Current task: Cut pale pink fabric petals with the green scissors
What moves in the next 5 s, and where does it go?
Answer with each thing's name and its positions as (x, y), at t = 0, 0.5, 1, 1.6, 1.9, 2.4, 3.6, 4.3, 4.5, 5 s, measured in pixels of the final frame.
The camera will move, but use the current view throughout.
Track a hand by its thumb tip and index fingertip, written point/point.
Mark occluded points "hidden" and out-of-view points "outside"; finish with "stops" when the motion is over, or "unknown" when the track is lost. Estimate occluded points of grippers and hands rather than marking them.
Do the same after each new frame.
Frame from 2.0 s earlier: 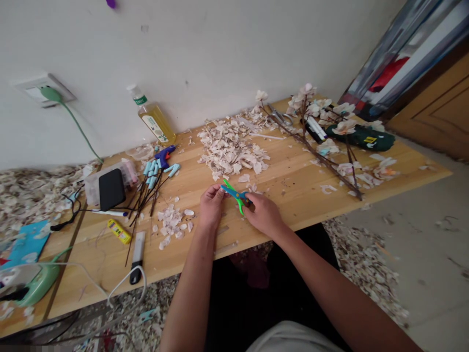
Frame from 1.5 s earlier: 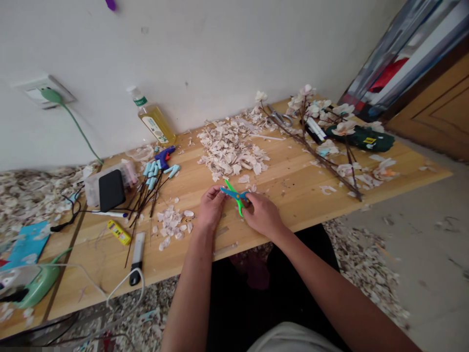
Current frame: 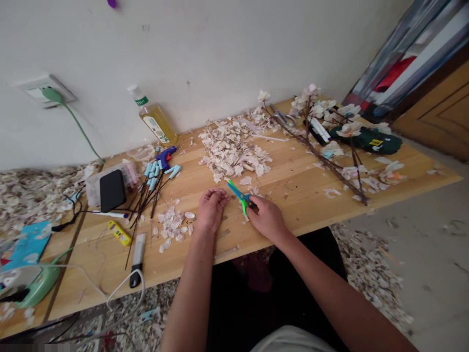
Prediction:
green and blue scissors: (241, 198) (240, 198) (267, 187) (247, 207) (246, 208) (244, 206) (257, 196) (257, 193) (257, 193) (251, 193)
pale pink fabric petal: (223, 195) (223, 192) (206, 198) (238, 211) (238, 214) (237, 213) hidden hidden hidden hidden
pale pink fabric petal: (245, 181) (245, 181) (245, 181) (245, 181) (245, 181) (245, 181) (245, 181) (242, 180) (243, 180) (222, 184)
left hand: (223, 190)/(219, 192) (223, 190)/(223, 191) (208, 199)/(204, 197) (241, 216)/(236, 206) (240, 215)/(233, 205) (241, 215)/(233, 204) (161, 220)/(160, 205) (245, 187)/(246, 186) (245, 185)/(246, 186) (217, 181)/(218, 184)
right hand: (246, 206)/(248, 207) (245, 207)/(246, 207) (259, 196)/(258, 193) (241, 215)/(240, 209) (243, 214)/(242, 211) (244, 212)/(244, 212) (249, 203)/(248, 198) (251, 201)/(249, 195) (250, 201)/(248, 196) (245, 203)/(244, 199)

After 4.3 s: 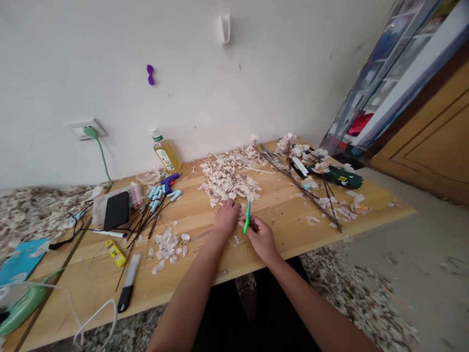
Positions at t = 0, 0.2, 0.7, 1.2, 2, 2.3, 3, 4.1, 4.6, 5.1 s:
green and blue scissors: (248, 216) (248, 216) (243, 217) (232, 215) (240, 212) (239, 215) (240, 213) (225, 217) stops
pale pink fabric petal: (236, 205) (237, 205) (219, 208) (215, 208) (230, 212) (229, 214) (231, 215) (212, 209) stops
left hand: (239, 212)/(240, 211) (239, 209)/(240, 210) (215, 204)/(215, 207) (217, 207)/(213, 211) (235, 216)/(234, 211) (232, 215)/(231, 215) (234, 215)/(232, 215) (217, 209)/(216, 210) stops
right hand: (242, 223)/(241, 219) (241, 223)/(241, 220) (237, 225)/(237, 222) (228, 223)/(233, 214) (236, 216)/(235, 213) (236, 218)/(236, 218) (238, 216)/(238, 216) (231, 226)/(231, 225) stops

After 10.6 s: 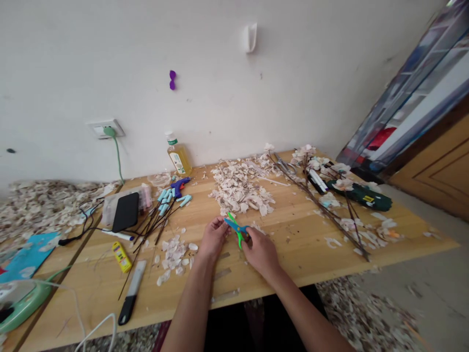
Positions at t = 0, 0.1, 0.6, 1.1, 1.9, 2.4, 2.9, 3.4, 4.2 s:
left hand: (229, 222)/(227, 222) (230, 222)/(228, 223) (230, 222)/(229, 221) (228, 220)/(227, 220) (228, 220)/(224, 216) (230, 221)/(227, 218) (228, 220)/(223, 213) stops

